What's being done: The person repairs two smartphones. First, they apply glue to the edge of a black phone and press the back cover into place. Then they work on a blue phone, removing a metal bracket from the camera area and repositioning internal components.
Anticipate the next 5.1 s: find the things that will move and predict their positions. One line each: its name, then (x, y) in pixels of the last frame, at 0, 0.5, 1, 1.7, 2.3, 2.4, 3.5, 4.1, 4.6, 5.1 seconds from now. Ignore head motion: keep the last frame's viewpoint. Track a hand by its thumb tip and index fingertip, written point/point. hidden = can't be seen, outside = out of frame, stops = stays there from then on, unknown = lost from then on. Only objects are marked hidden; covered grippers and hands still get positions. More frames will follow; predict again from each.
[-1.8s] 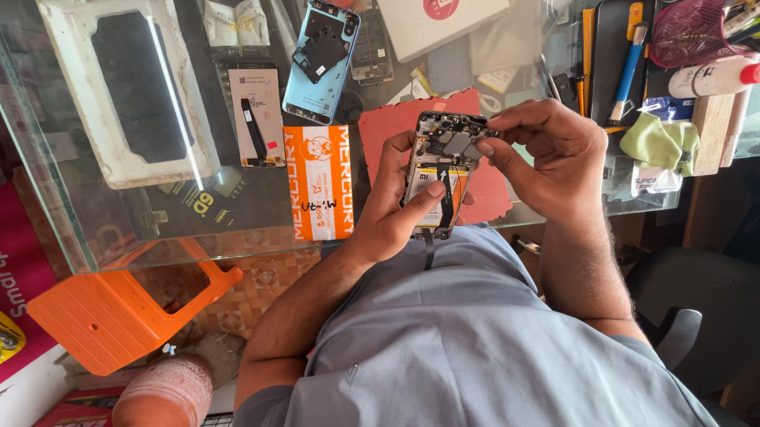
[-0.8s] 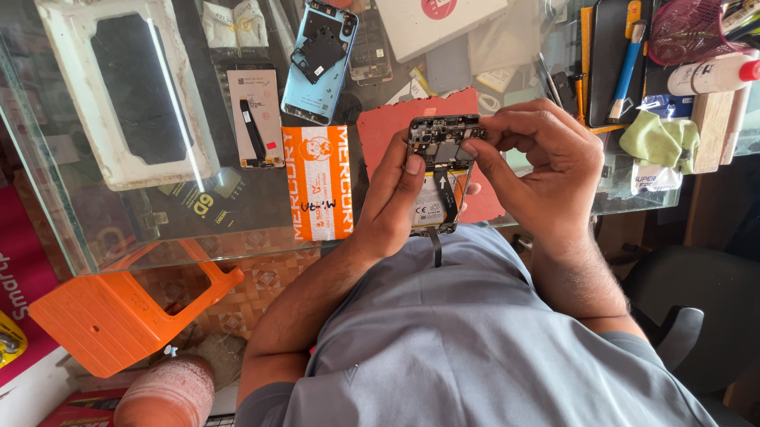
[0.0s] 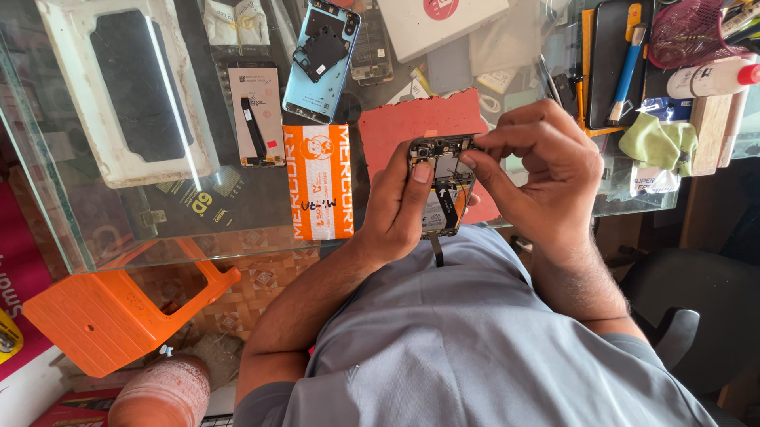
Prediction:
opened smartphone with exposed battery and circuit board: (442, 184) (440, 182) (432, 176) (434, 180) (442, 189) (445, 189) (464, 201) (464, 200) (444, 186) (446, 186)
left hand: (426, 167)/(445, 141) (414, 164)/(432, 146) (404, 152)/(428, 137) (406, 146)/(433, 139) (418, 159)/(443, 151) (419, 168)/(436, 141) (442, 217)/(449, 185) (442, 216)/(446, 184) (425, 184)/(431, 129) (438, 185)/(435, 132)
right hand: (469, 156)/(482, 136) (449, 184)/(454, 137) (490, 171)/(471, 135) (470, 191)/(474, 146) (479, 173)/(485, 157) (481, 172)/(486, 157) (497, 198)/(498, 180) (497, 195)/(492, 179) (463, 197)/(463, 150) (474, 189)/(468, 151)

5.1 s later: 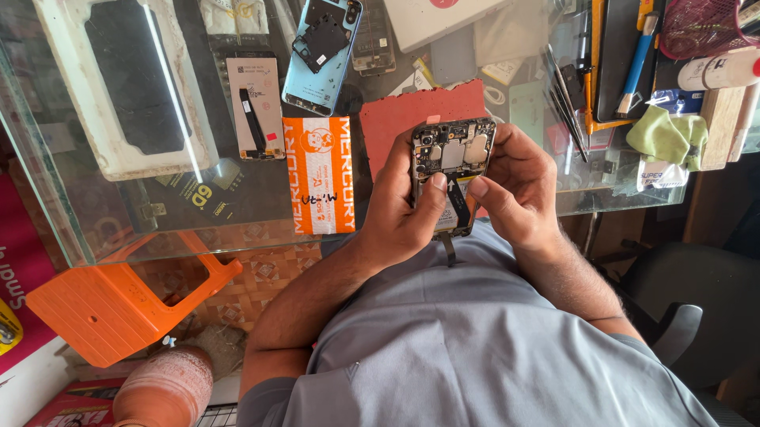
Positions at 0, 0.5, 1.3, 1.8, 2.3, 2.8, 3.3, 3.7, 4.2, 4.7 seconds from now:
opened smartphone with exposed battery and circuit board: (449, 179) (449, 176) (462, 167) (420, 155) (460, 166) (437, 141) (440, 134) (439, 134) (440, 134) (440, 126)
left hand: (440, 178)/(437, 124) (420, 159)/(439, 113) (439, 185)/(448, 124) (357, 117)/(396, 81) (449, 193)/(440, 109) (405, 121)/(422, 71) (391, 114)/(404, 52) (421, 149)/(397, 53) (422, 138)/(403, 52) (418, 111)/(400, 64)
right hand: (477, 182)/(471, 143) (462, 170)/(466, 138) (466, 172)/(475, 143) (472, 223)/(501, 94) (447, 184)/(496, 87) (471, 254)/(452, 189) (468, 180)/(483, 176) (476, 175)/(498, 177) (490, 174)/(507, 172) (500, 143)/(509, 141)

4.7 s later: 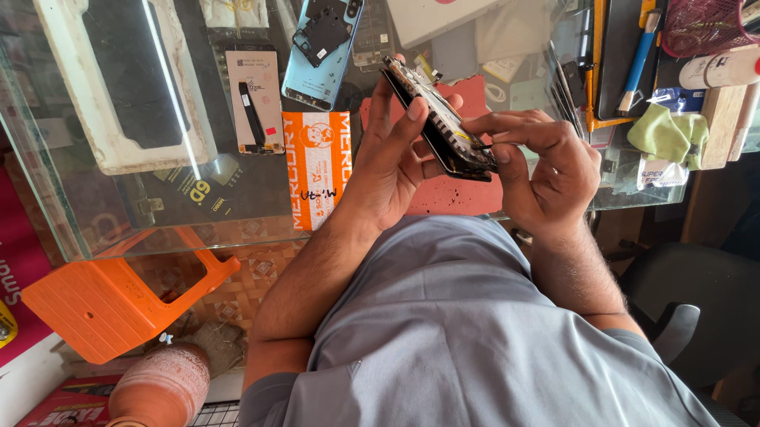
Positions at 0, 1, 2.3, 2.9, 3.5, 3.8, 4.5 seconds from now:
left hand: (416, 106)/(397, 59) (415, 111)/(389, 38) (416, 112)/(393, 52) (438, 139)/(391, 46) (398, 114)/(386, 53) (410, 113)/(388, 51) (401, 118)/(413, 52)
right hand: (497, 139)/(506, 137) (506, 155)/(522, 147) (461, 194)/(487, 144) (474, 182)/(481, 178) (479, 179)/(488, 151) (482, 170)/(493, 148) (468, 193)/(486, 170)

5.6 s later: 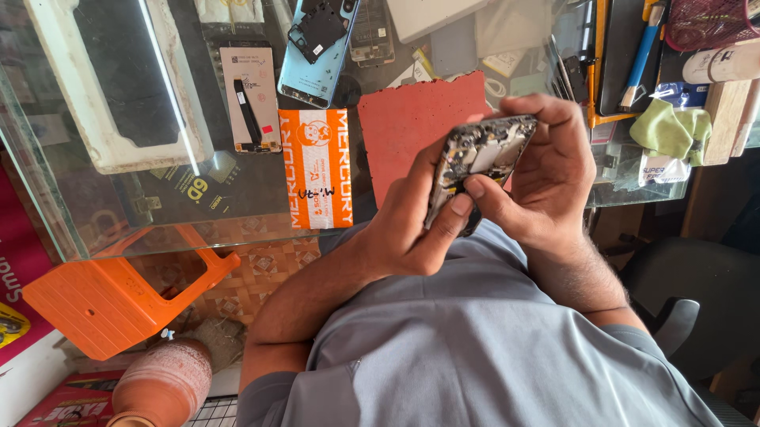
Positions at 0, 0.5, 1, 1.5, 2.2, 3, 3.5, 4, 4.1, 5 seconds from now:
opened smartphone with exposed battery and circuit board: (477, 168) (482, 179) (471, 168) (457, 169) (481, 180) (476, 186) (477, 182) (485, 179) (484, 174) (420, 131)
left hand: (465, 199)/(457, 133) (461, 210)/(469, 142) (461, 189)/(464, 119) (445, 184)/(442, 119) (471, 220)/(462, 144) (460, 213)/(465, 130) (460, 200)/(460, 133) (476, 205)/(470, 141) (476, 202)/(471, 138) (419, 135)/(416, 92)
right hand: (476, 182)/(517, 114) (483, 186)/(521, 127) (480, 167)/(498, 163) (490, 190)/(503, 160) (476, 193)/(488, 155) (509, 207)/(519, 131) (486, 173)/(500, 169) (482, 194)/(516, 110) (473, 191)/(502, 127) (474, 186)/(501, 110)

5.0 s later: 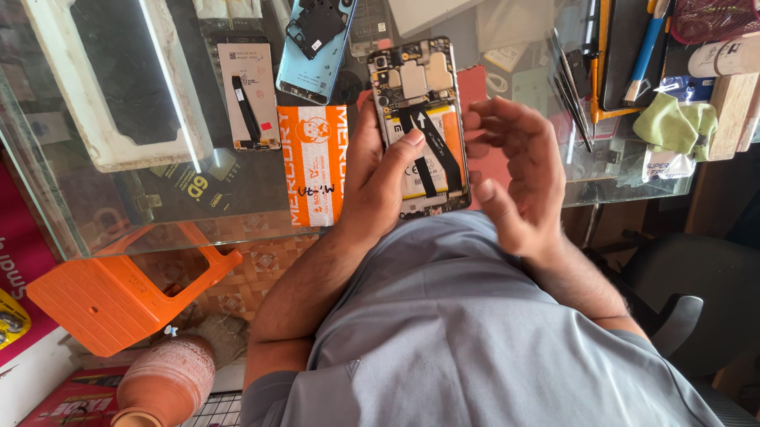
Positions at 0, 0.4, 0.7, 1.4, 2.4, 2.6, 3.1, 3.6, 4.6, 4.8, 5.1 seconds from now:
opened smartphone with exposed battery and circuit board: (419, 128) (415, 101) (428, 93) (433, 96) (434, 114) (436, 112) (441, 118) (440, 126) (440, 136) stops
left hand: (417, 132)/(415, 88) (357, 108)/(418, 59) (440, 154)/(392, 53) (451, 147)/(365, 37) (411, 115)/(390, 44) (413, 115)/(388, 42) (421, 130)/(383, 45) (434, 151)/(381, 43) (434, 179)/(375, 40) (430, 182)/(378, 45) (435, 168)/(368, 50)
right hand: (474, 184)/(502, 106) (422, 187)/(453, 119) (445, 193)/(470, 120) (463, 187)/(480, 110) (475, 170)/(497, 134) (482, 166)/(504, 130) (507, 180)/(515, 139) (517, 185)/(508, 150) (486, 197)/(509, 190) (493, 201)/(531, 197) (487, 187)/(501, 180)

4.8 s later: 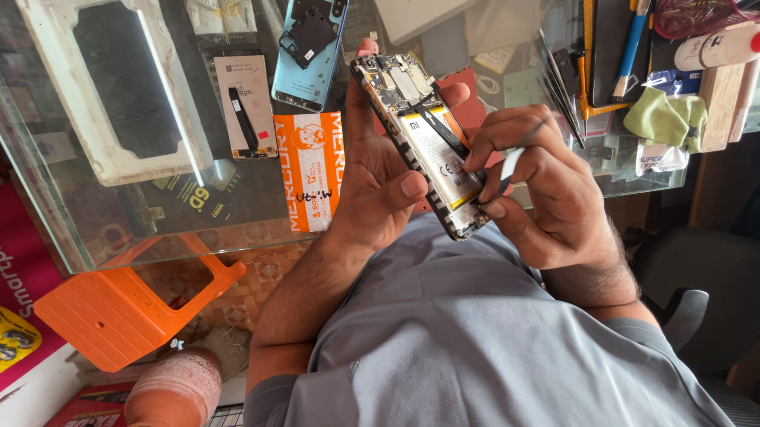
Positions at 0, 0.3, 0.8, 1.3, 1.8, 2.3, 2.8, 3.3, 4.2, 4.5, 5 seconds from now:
opened smartphone with exposed battery and circuit board: (425, 142) (427, 137) (426, 128) (423, 129) (397, 127) (476, 183) (509, 199) (517, 204) (455, 178) (460, 176) (463, 177)
left hand: (419, 185)/(367, 53) (425, 172)/(357, 59) (405, 136)/(365, 72) (407, 135)/(365, 69) (397, 129)/(362, 49) (472, 216)/(462, 144) (492, 240)/(500, 173) (492, 247)/(506, 188) (452, 195)/(443, 142) (458, 196)/(448, 143) (462, 201)/(449, 144)
right hand: (483, 202)/(519, 197) (476, 188)/(490, 181) (463, 186)/(500, 134) (467, 165)/(491, 164) (433, 205)/(427, 208) (478, 204)/(502, 117) (494, 222)/(514, 169) (497, 232)/(522, 174) (491, 181)/(490, 132) (492, 176)/(493, 136) (486, 179)/(492, 146)

